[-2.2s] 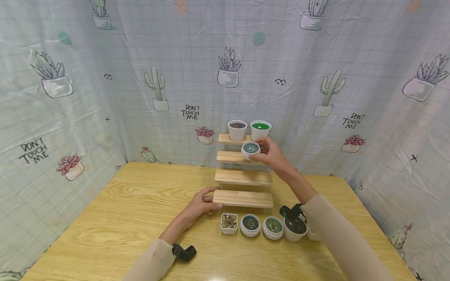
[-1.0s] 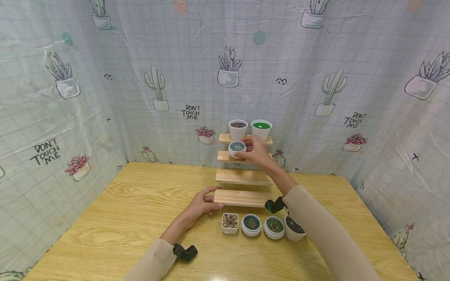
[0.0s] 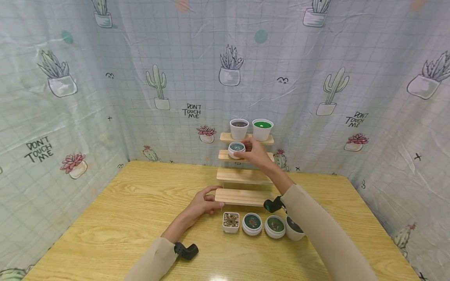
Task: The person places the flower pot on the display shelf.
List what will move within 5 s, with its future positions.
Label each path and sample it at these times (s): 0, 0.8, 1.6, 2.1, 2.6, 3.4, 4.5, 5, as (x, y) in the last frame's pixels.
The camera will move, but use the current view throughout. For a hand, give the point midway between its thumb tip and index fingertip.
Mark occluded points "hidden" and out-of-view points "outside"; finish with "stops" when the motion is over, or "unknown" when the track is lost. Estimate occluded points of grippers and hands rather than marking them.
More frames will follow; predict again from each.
right hand: (237, 148) (238, 149) (254, 151) (280, 160) (302, 181) (312, 212) (315, 223) (315, 227)

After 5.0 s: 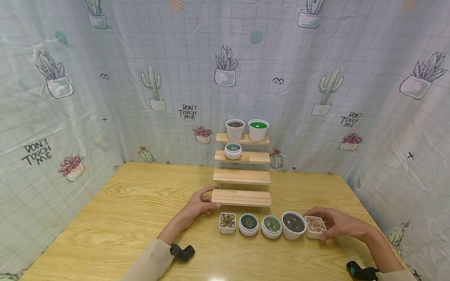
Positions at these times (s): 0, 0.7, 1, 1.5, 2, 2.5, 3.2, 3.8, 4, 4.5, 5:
square white pot with pinkish pebbles: (314, 227) (316, 226) (316, 226) (319, 221) (320, 216) (319, 211) (307, 194) (288, 177) (282, 171) (270, 158) (263, 152)
right hand: (311, 226) (312, 226) (313, 225) (317, 220) (317, 214) (314, 208) (302, 193) (284, 176) (278, 169) (266, 157) (261, 152)

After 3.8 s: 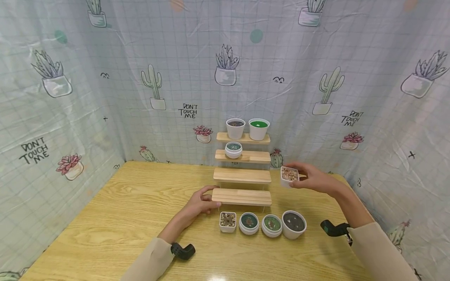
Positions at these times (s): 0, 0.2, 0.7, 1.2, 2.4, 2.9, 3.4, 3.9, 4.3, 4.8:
square white pot with pinkish pebbles: (289, 176) (283, 170) (271, 158) (264, 152) (260, 150) stops
right hand: (285, 175) (278, 168) (267, 156) (262, 151) (260, 148) (259, 148) (259, 148) (264, 150) (274, 159) (285, 178)

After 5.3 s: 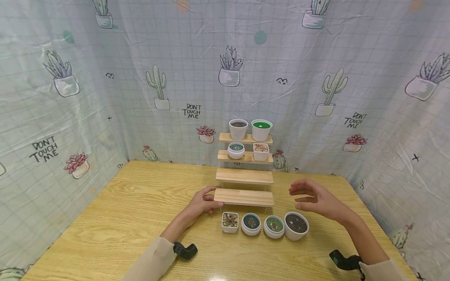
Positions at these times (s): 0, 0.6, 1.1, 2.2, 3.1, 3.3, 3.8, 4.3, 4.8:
large round white pot with dark soil: (296, 226) (296, 226) (296, 226) (296, 226) (296, 225) (297, 225) (296, 225) (296, 221) (296, 215)
right hand: (292, 196) (294, 210) (293, 216) (291, 224) (291, 225) (291, 225) (292, 225) (292, 220) (292, 214)

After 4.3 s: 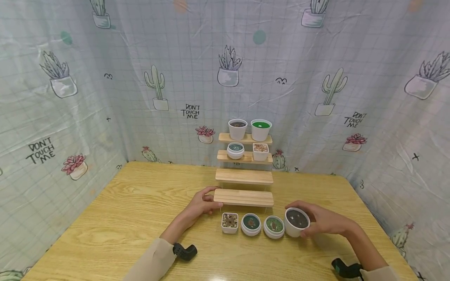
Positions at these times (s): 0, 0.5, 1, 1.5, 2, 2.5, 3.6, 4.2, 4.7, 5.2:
large round white pot with dark soil: (297, 222) (297, 216) (292, 207) (280, 197) (268, 184) (256, 173) (240, 168) (238, 168) stops
right hand: (292, 220) (292, 215) (286, 205) (277, 195) (265, 182) (253, 171) (237, 166) stops

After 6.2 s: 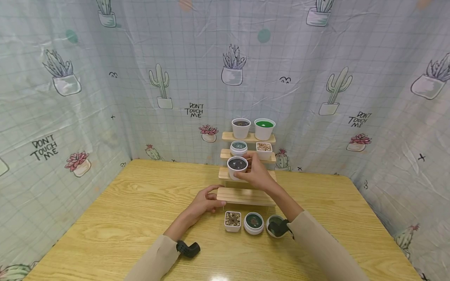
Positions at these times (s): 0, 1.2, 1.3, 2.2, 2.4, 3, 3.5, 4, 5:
right hand: (238, 166) (252, 173) (256, 175) (273, 202) (274, 206) (274, 214) (273, 221) (273, 225) (272, 228)

